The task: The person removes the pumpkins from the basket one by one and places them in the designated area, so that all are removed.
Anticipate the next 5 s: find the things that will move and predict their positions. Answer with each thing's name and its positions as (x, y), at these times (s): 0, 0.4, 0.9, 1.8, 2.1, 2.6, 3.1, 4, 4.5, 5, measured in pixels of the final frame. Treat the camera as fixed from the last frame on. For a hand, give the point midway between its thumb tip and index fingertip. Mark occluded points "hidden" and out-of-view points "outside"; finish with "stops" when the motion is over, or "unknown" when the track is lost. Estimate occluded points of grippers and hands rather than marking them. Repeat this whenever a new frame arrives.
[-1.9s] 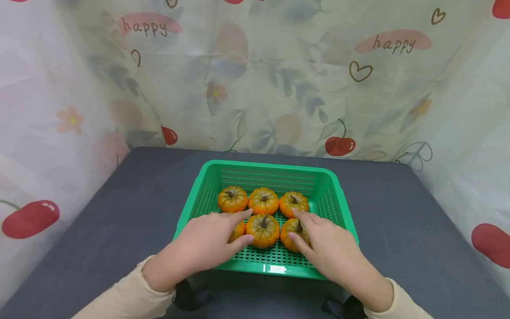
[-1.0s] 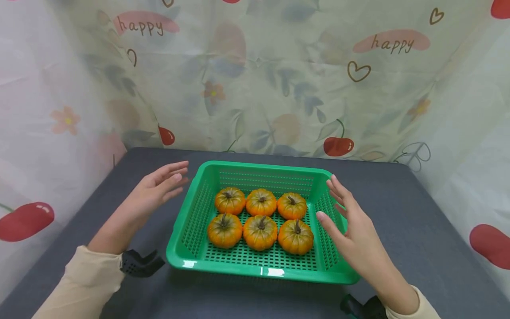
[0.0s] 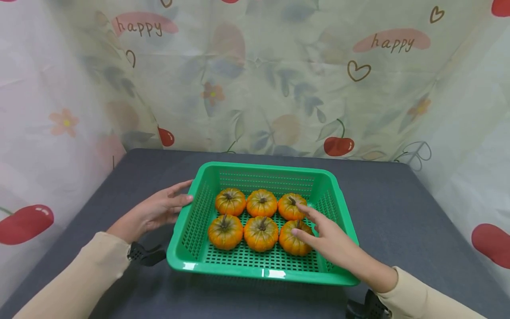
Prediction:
small orange pumpkin: (296, 237) (296, 237) (296, 239) (294, 243) (293, 245) (293, 245) (293, 246) (308, 227) (334, 200) (363, 184)
right hand: (292, 213) (289, 220) (291, 224) (288, 238) (288, 240) unknown

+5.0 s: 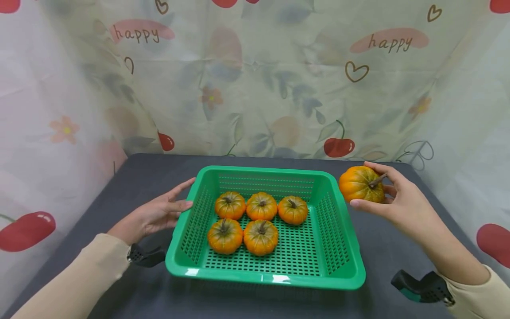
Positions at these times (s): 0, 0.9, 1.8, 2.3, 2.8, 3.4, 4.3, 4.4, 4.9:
small orange pumpkin: (362, 186) (366, 192) (357, 208) stops
right hand: (354, 180) (357, 186) (350, 200) stops

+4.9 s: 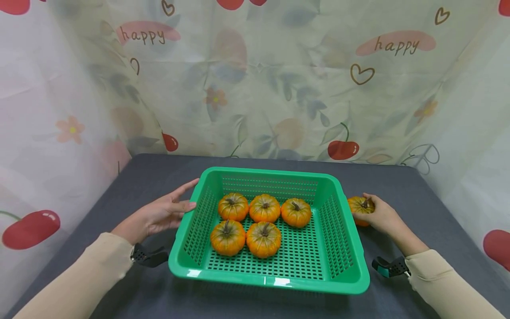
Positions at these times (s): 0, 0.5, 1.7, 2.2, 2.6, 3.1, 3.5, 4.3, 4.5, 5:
small orange pumpkin: (264, 240) (264, 240) (264, 240) (264, 240) (264, 240) (262, 247) (261, 256) (266, 249) (267, 243) (275, 225)
right hand: (354, 202) (357, 198) (321, 175) (278, 203) (266, 226) (261, 239) (258, 252) (262, 244) (263, 238) (271, 221)

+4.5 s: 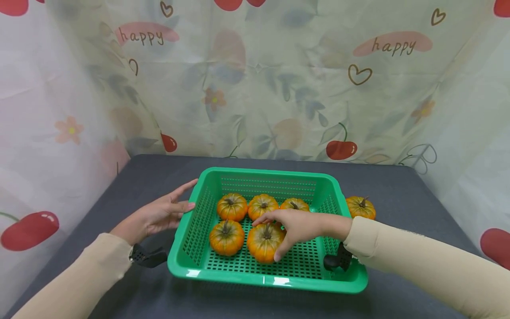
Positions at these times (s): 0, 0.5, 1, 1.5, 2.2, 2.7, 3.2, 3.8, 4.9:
small orange pumpkin: (266, 243) (274, 225) (298, 203) (336, 183) (389, 182) (399, 194) (396, 208) (394, 215) (392, 217)
right hand: (262, 238) (270, 220) (294, 197) (332, 179) (385, 179) (394, 187) (390, 199) (386, 207) (383, 208)

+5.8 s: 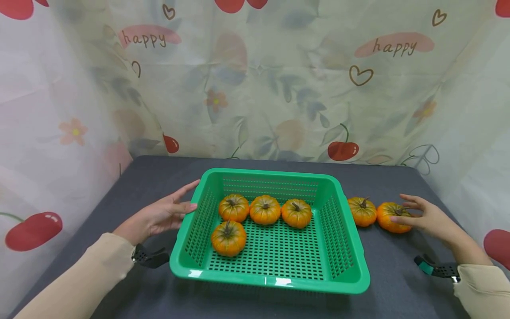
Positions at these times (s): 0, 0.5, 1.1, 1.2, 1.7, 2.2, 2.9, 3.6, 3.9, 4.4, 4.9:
small orange pumpkin: (229, 239) (229, 239) (229, 239) (229, 239) (229, 239) (229, 239) (229, 239) (225, 251) (224, 251) (228, 245) (228, 231)
right hand: (390, 203) (388, 183) (330, 173) (318, 176) (270, 194) (247, 216) (231, 230) (226, 246) (224, 247) (227, 241) (228, 226)

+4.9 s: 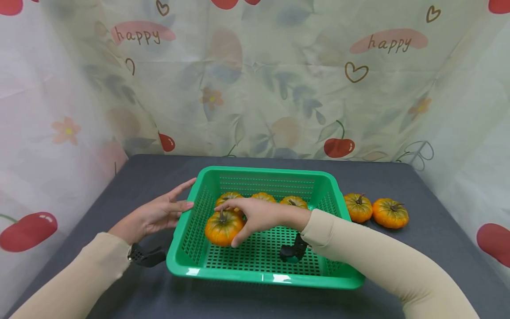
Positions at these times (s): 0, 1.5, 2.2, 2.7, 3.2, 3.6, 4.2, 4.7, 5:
small orange pumpkin: (225, 229) (324, 160) (391, 156) (418, 172) (428, 194) (427, 205) (423, 211) stops
right hand: (224, 224) (322, 160) (384, 154) (408, 166) (419, 189) (418, 200) (415, 206) stops

